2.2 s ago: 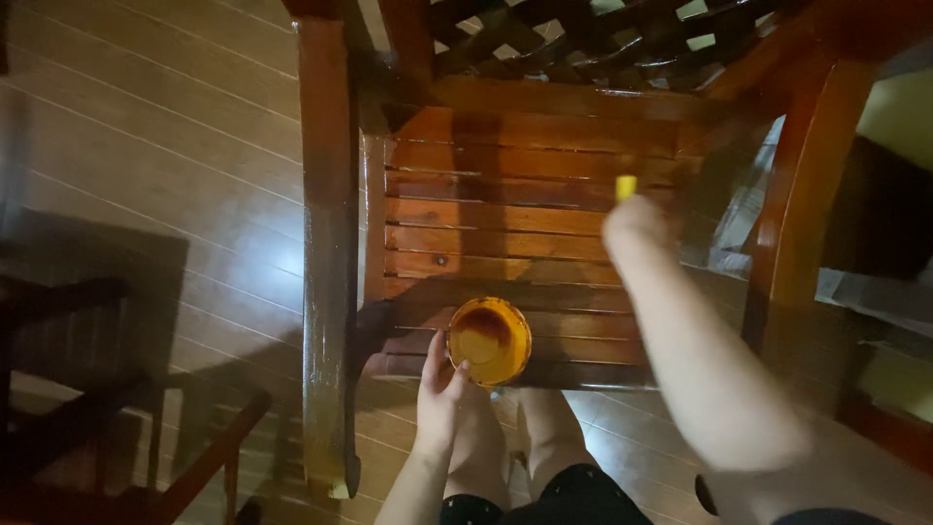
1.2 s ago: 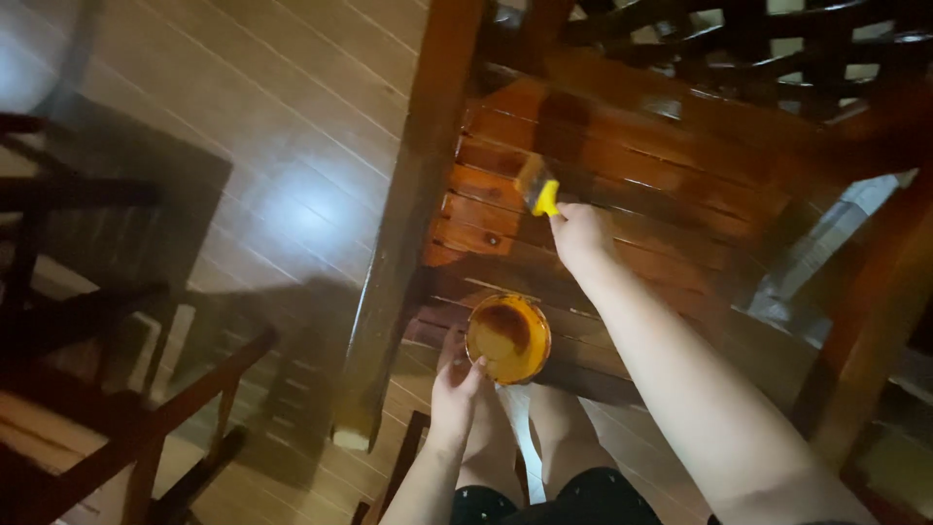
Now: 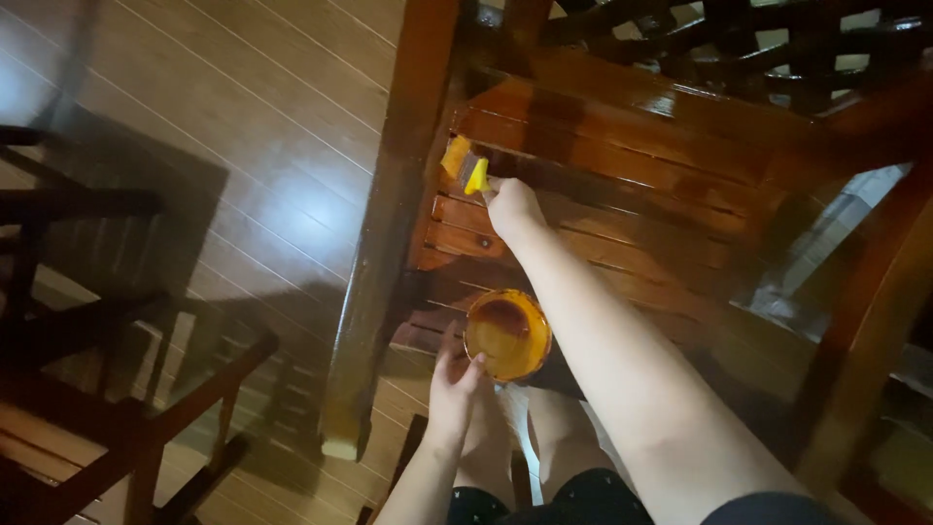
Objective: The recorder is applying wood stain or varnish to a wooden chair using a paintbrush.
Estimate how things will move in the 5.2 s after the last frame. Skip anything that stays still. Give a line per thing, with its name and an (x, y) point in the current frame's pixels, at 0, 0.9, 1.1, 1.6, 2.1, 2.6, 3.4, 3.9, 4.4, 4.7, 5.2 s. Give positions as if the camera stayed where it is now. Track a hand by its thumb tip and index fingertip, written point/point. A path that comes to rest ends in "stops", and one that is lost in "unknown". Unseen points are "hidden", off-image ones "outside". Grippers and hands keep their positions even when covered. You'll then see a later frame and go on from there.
yellow-handled paintbrush: (475, 174) (769, 243) (727, 226) (527, 186) (690, 206) (744, 210) (587, 188) (760, 247) (753, 239) (769, 237) (704, 324)
round orange container of varnish: (506, 335) (556, 327) (554, 326) (544, 334) (546, 337) (544, 344) (545, 342) (555, 347) (565, 350) (568, 352) (575, 359)
left hand: (483, 357)/(455, 323) (529, 344)/(505, 306) (530, 343)/(506, 305) (518, 350)/(495, 314) (517, 354)/(496, 316) (517, 361)/(495, 325) (518, 358)/(497, 322) (527, 360)/(506, 323) (537, 365)/(515, 324) (540, 364)/(518, 323) (550, 369)/(526, 324)
right hand: (490, 191)/(489, 183) (731, 265)/(731, 259) (709, 249)/(703, 253) (543, 215)/(542, 205) (697, 229)/(693, 225) (731, 229)/(733, 233) (593, 214)/(589, 203) (745, 283)/(756, 267) (786, 247)/(775, 267) (782, 251)/(776, 280) (716, 334)/(712, 335)

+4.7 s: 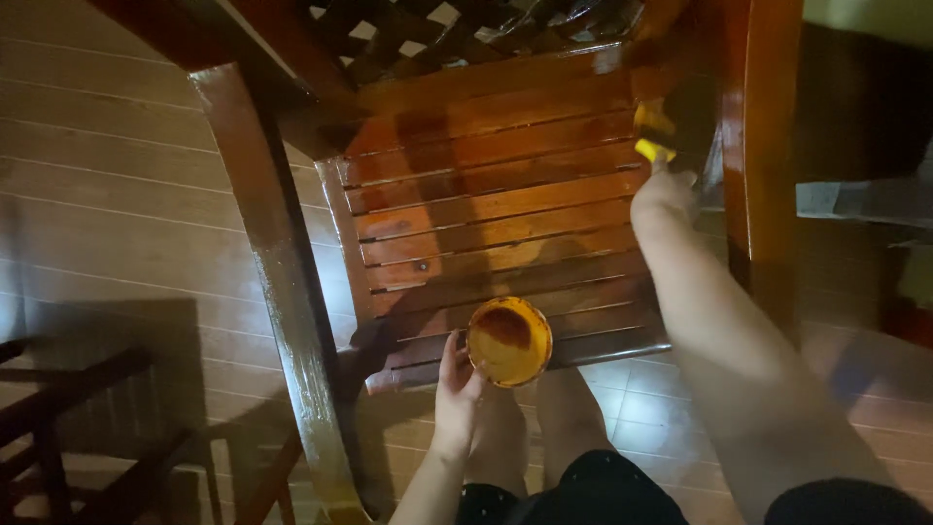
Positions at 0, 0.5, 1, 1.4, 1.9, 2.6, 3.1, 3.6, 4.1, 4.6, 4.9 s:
yellow-handled paintbrush: (652, 149) (646, 250) (639, 242) (653, 217) (645, 264) (645, 254) (626, 253) (642, 261) (583, 265) (473, 312) (440, 328)
round orange container of varnish: (509, 341) (515, 345) (510, 343) (501, 340) (499, 342) (496, 340) (498, 340) (499, 338) (487, 334) (447, 305) (438, 317)
left hand: (483, 365)/(457, 334) (490, 367)/(461, 332) (482, 367)/(457, 332) (475, 359)/(454, 320) (470, 359)/(447, 323) (469, 360)/(448, 323) (471, 356)/(447, 323) (472, 357)/(448, 323) (460, 353)/(433, 324) (421, 338)/(399, 314) (414, 351)/(394, 322)
right hand: (666, 157)/(680, 184) (658, 255)/(660, 256) (649, 239)/(653, 244) (649, 259)/(656, 249) (624, 300)/(630, 292) (612, 277)/(616, 276) (605, 275)/(609, 276) (630, 277)/(635, 278) (595, 278)/(585, 272) (519, 326)/(494, 308) (477, 334)/(462, 334)

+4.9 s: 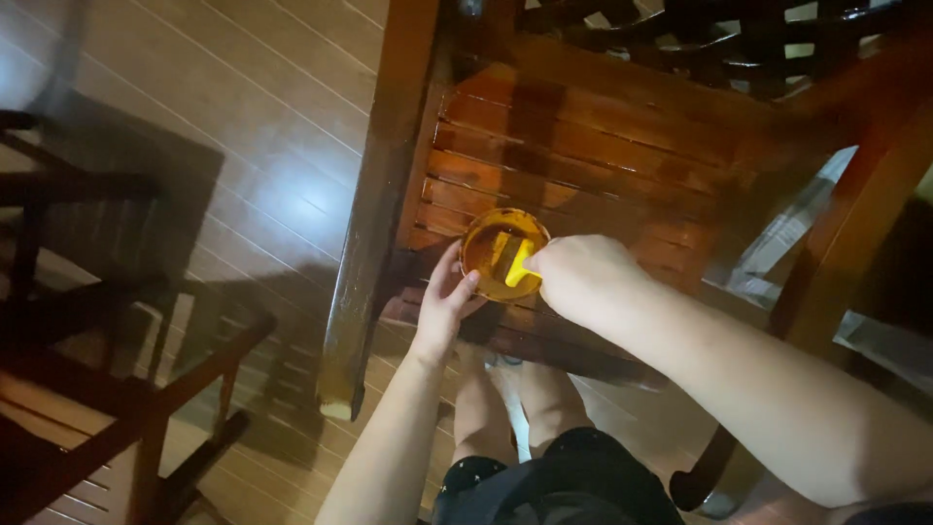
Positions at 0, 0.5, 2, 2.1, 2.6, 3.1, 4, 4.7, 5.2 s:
yellow-handled paintbrush: (519, 261) (511, 251) (493, 249) (492, 250) (485, 231) (464, 191) (501, 188) (625, 203) (577, 184)
round orange container of varnish: (504, 255) (497, 254) (476, 254) (464, 251) (461, 252) (468, 285) (481, 284) (499, 261) (498, 258)
left hand: (473, 274)/(457, 242) (468, 278)/(444, 242) (452, 281)/(434, 259) (443, 278)/(425, 257) (444, 277)/(416, 257) (453, 306)/(420, 291) (461, 307)/(437, 283) (472, 282)/(447, 258) (474, 278)/(445, 254)
right hand: (554, 281)/(533, 276) (544, 271)/(532, 259) (526, 278)/(521, 257) (525, 276)/(516, 255) (526, 248)/(514, 258) (489, 207)/(485, 211) (517, 205)/(516, 199) (633, 226)/(632, 216) (591, 204)/(584, 194)

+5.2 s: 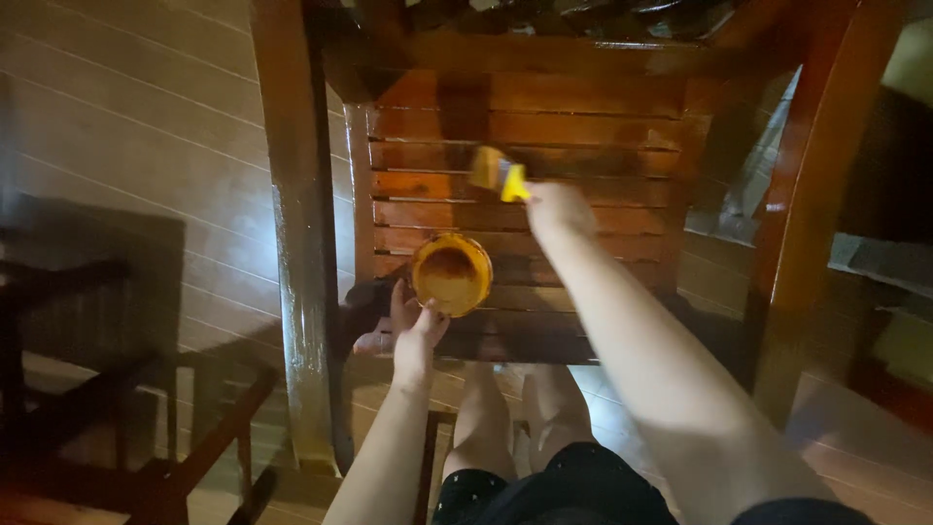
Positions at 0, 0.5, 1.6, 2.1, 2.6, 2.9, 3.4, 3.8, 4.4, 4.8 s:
yellow-handled paintbrush: (513, 182) (666, 192) (658, 217) (608, 200) (571, 163) (646, 166) (655, 171) (466, 196) (497, 221) (459, 215)
round orange container of varnish: (450, 276) (459, 274) (473, 285) (478, 283) (487, 283) (491, 282) (476, 288) (464, 306) (459, 340) (475, 342)
left hand: (428, 302)/(398, 283) (437, 300)/(406, 281) (450, 309)/(421, 284) (455, 307)/(427, 283) (463, 309)/(433, 283) (465, 309)/(436, 281) (451, 315)/(424, 288) (440, 336)/(457, 348) (431, 364)/(424, 353) (450, 367)/(426, 338)
right hand: (532, 200)/(524, 190) (675, 202)/(665, 207) (665, 228)/(660, 231) (605, 220)/(605, 239) (587, 186)/(588, 181) (659, 185)/(662, 189) (646, 192)/(647, 204) (490, 218)/(489, 207) (514, 237)/(511, 237) (474, 243)/(473, 239)

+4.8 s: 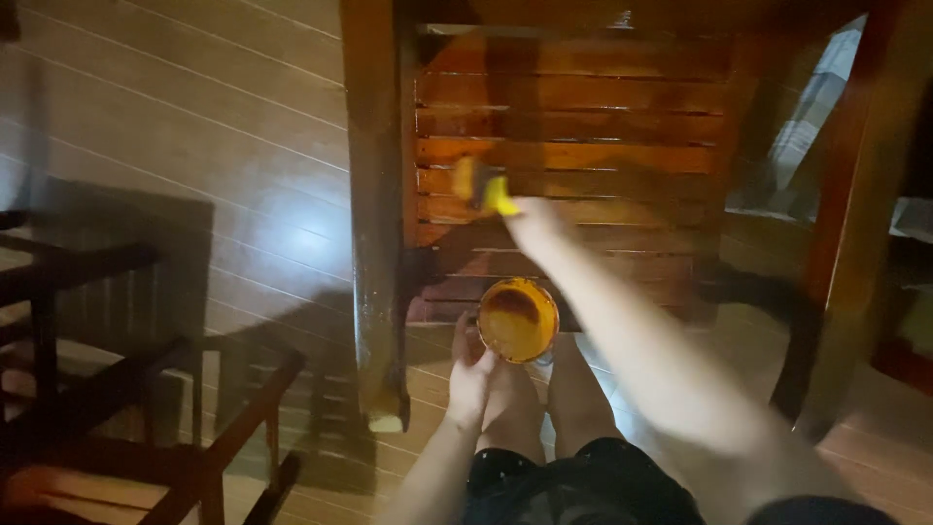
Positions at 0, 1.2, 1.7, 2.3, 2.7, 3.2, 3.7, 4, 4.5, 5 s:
yellow-handled paintbrush: (494, 193) (693, 201) (492, 197) (632, 205) (633, 212) (537, 286) (534, 286) (530, 287) (541, 275) (518, 288)
round orange container of varnish: (518, 319) (525, 310) (512, 313) (525, 316) (519, 302) (521, 294) (518, 300) (521, 297) (524, 285) (498, 284)
left hand: (494, 345)/(466, 318) (503, 336)/(474, 307) (496, 339)/(467, 310) (505, 339)/(475, 313) (499, 331)/(470, 303) (502, 322)/(475, 287) (502, 327)/(478, 294) (503, 326)/(482, 293) (509, 321)/(486, 286) (483, 317)/(460, 292)
right hand: (511, 220)/(509, 217) (682, 222)/(676, 232) (509, 229)/(507, 227) (639, 231)/(640, 217) (658, 248)/(658, 232) (568, 311)/(569, 311) (561, 303)/(564, 306) (564, 310)/(556, 297) (575, 308)/(572, 282) (560, 321)/(552, 296)

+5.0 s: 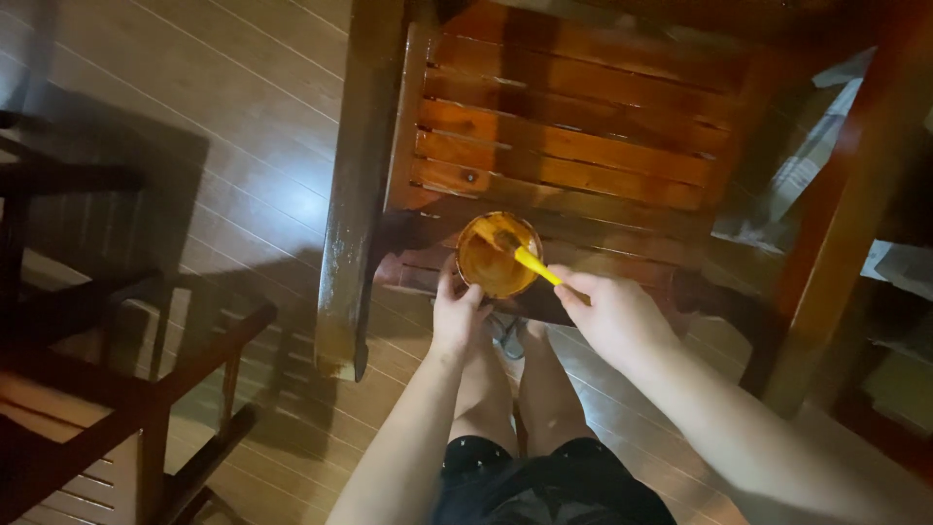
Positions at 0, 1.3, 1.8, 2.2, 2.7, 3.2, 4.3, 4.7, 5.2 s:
yellow-handled paintbrush: (523, 255) (462, 188) (599, 217) (486, 183) (605, 199) (699, 219) (711, 226) (671, 235) (460, 203)
round orange container of varnish: (499, 255) (480, 277) (486, 281) (491, 278) (490, 273) (508, 272) (505, 275) (500, 282) (478, 306)
left hand: (478, 285)/(459, 257) (467, 304)/(433, 282) (463, 312)/(439, 289) (466, 307)/(461, 309) (472, 296)/(445, 284) (489, 294)/(459, 268) (484, 298)/(454, 273) (476, 304)/(446, 285) (458, 332)/(428, 306)
right hand: (560, 295)/(555, 270) (488, 206)/(484, 197) (617, 237)/(616, 227) (505, 208)/(502, 194) (620, 220)/(618, 210) (691, 240)/(689, 248) (712, 252)/(711, 248) (665, 254)/(666, 260) (481, 210)/(485, 221)

